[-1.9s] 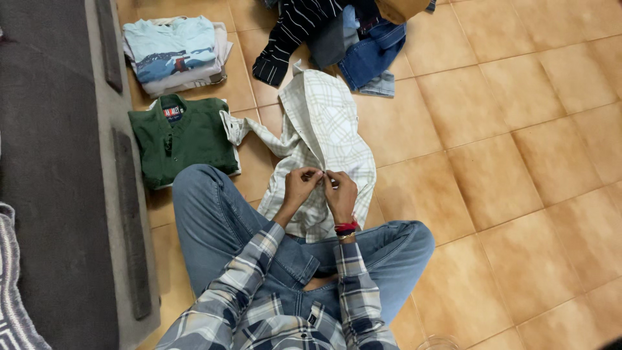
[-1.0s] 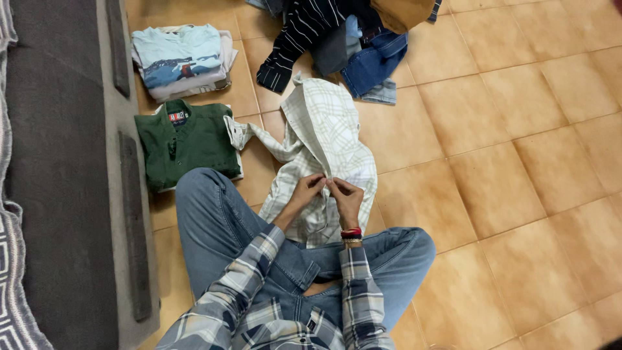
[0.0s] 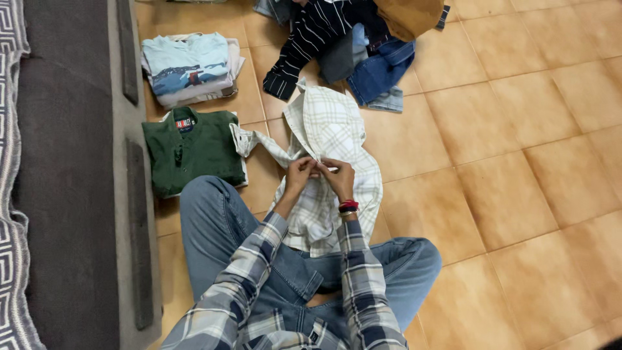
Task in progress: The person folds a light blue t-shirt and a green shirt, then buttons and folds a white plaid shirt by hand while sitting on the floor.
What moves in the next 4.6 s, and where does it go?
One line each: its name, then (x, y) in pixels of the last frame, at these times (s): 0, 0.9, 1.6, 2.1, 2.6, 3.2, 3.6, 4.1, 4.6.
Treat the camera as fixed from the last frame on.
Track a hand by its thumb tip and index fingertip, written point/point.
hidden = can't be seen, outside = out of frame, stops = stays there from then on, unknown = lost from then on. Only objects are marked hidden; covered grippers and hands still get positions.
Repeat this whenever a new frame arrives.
left hand: (314, 161)/(317, 160) (317, 163)/(316, 161) (318, 163)/(317, 161) (318, 167)/(322, 160) (319, 172)/(325, 162) (323, 172)/(323, 168) (310, 161)/(308, 157) (309, 160)/(310, 156) (314, 158)/(313, 158)
right hand: (319, 163)/(323, 160) (328, 162)/(330, 161) (321, 166)/(324, 164) (321, 167)/(323, 167) (324, 169)/(328, 168) (324, 173)/(329, 170) (325, 176)/(329, 175) (311, 160)/(313, 154) (321, 154)/(320, 156)

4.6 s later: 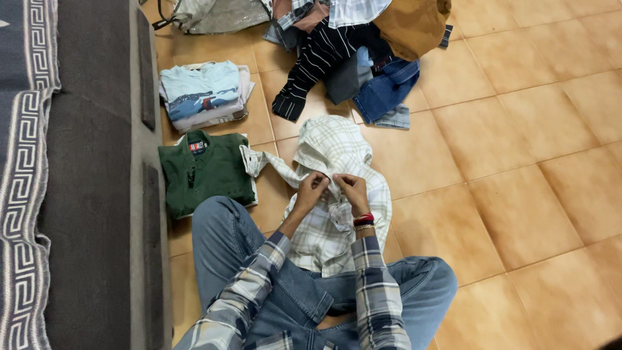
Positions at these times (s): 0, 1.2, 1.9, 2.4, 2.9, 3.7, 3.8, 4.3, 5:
left hand: (327, 180)/(326, 180) (326, 180)/(325, 179) (327, 182)/(328, 180) (331, 187)/(333, 187) (321, 179)/(326, 175) (312, 169)/(315, 168) (315, 167)/(317, 166) (321, 175)/(319, 173) (319, 176)/(320, 176)
right hand: (334, 176)/(333, 178) (328, 185)/(330, 183) (330, 183)/(334, 179) (335, 189)/(338, 185) (342, 205)/(346, 201) (318, 164)/(320, 165) (325, 162)/(323, 163) (332, 174)/(335, 174) (325, 175)/(329, 175)

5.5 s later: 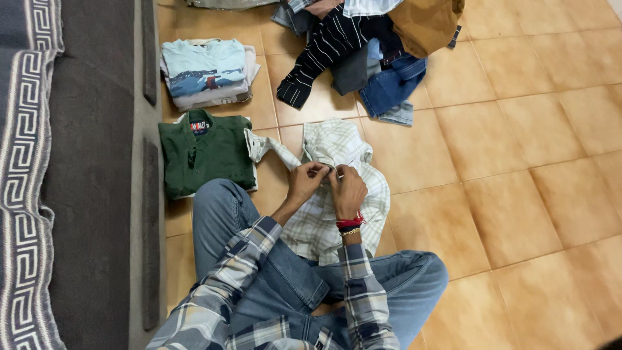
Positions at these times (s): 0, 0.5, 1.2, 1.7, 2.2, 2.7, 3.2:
left hand: (327, 168)/(326, 168) (326, 168)/(325, 167) (324, 165)/(324, 168) (326, 174)/(328, 173) (320, 171)/(315, 161) (322, 163)/(320, 157) (328, 176)/(332, 148)
right hand: (333, 169)/(338, 171) (330, 171)/(333, 168) (326, 174)/(328, 172) (329, 177)/(333, 171) (344, 176)/(346, 168) (357, 179)/(358, 173) (345, 183)/(341, 177)

